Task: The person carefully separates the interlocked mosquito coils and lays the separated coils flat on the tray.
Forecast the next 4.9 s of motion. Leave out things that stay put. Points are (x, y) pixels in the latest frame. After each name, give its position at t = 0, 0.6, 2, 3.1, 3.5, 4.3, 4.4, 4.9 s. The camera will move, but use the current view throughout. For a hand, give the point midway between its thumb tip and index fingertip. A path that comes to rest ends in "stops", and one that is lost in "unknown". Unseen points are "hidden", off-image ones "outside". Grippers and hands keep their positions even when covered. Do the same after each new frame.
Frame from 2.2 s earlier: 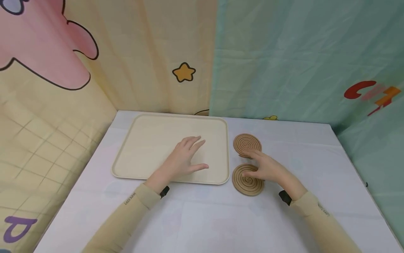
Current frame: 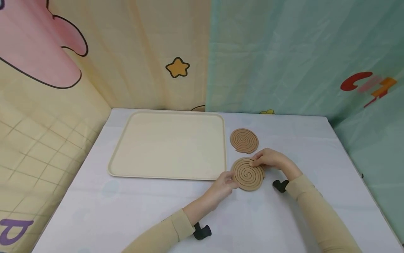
tan mosquito coil: (247, 174) (239, 162) (207, 148) (204, 150) (207, 154) (207, 147) (205, 146) (208, 153)
tan mosquito coil: (247, 174) (239, 162) (207, 148) (204, 150) (207, 154) (207, 147) (205, 146) (208, 153)
left hand: (236, 179) (224, 164) (203, 143) (203, 144) (206, 146) (201, 145) (199, 144) (205, 151)
right hand: (249, 167) (241, 154) (214, 148) (217, 148) (219, 148) (219, 147) (218, 147) (217, 151)

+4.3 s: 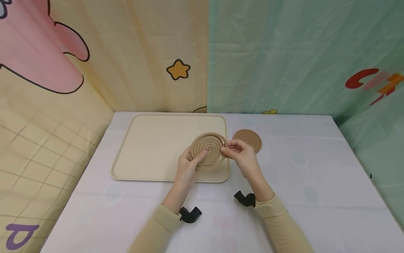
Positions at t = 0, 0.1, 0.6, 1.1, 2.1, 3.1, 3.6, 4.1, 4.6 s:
tan mosquito coil: (208, 149) (207, 148) (209, 156) (208, 151) (209, 154) (211, 160) (211, 164) (210, 168) (210, 169)
tan mosquito coil: (208, 149) (207, 148) (209, 156) (208, 151) (209, 154) (211, 160) (211, 164) (210, 168) (210, 169)
left hand: (203, 147) (201, 146) (207, 153) (204, 148) (204, 154) (206, 157) (201, 153) (207, 162) (208, 161)
right hand: (221, 149) (220, 149) (218, 153) (219, 150) (218, 153) (215, 157) (212, 159) (211, 164) (210, 164)

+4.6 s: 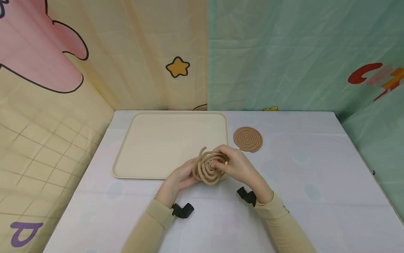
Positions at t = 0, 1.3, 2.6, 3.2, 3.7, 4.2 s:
tan mosquito coil: (210, 167) (210, 152) (209, 153) (198, 148) (193, 145) (191, 146)
tan mosquito coil: (210, 167) (212, 154) (212, 155) (217, 148) (218, 147) hidden
left hand: (209, 159) (205, 156) (204, 155) (192, 146) (185, 143) (182, 141)
right hand: (210, 162) (211, 154) (211, 153) (216, 143) (221, 141) unknown

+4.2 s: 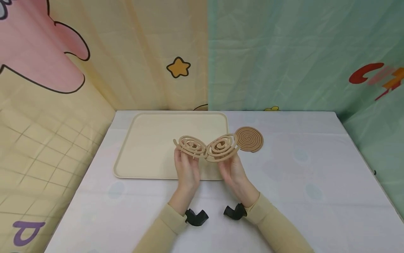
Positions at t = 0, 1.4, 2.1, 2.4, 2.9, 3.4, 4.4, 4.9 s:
tan mosquito coil: (191, 146) (176, 154) (176, 161) (172, 162) stops
tan mosquito coil: hidden (217, 149) (216, 151) (216, 151) (212, 159) (204, 154) (205, 162) (206, 162)
left hand: (183, 141) (165, 145) (165, 151) (179, 153) (199, 151) (189, 150) (192, 156) (200, 152)

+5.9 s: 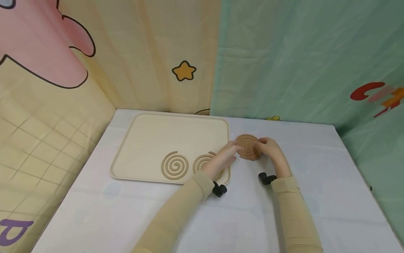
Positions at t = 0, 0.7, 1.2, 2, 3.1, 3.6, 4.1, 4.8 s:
brown double mosquito coil: (248, 147) (245, 141) (223, 138) (210, 143) (207, 145) (210, 153) (209, 153) (211, 157)
left hand: (239, 145) (232, 135) (211, 131) (198, 134) (201, 138) (209, 147) (207, 147) (210, 151)
right hand: (258, 141) (258, 139) (239, 142) (222, 153) (216, 154) (223, 151) stops

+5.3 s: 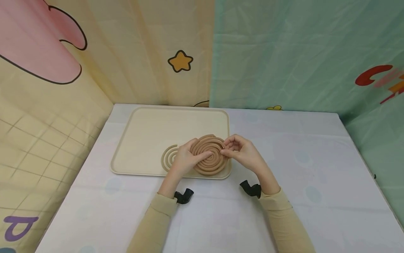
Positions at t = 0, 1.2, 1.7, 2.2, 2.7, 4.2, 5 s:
brown double mosquito coil: (210, 154) (212, 154) (212, 154) (212, 161) (211, 144) (220, 154) (216, 158)
left hand: (207, 151) (210, 147) (210, 146) (212, 153) (205, 145) (210, 147) (211, 159)
right hand: (222, 150) (223, 149) (223, 147) (220, 153) (223, 147) (223, 154) (218, 159)

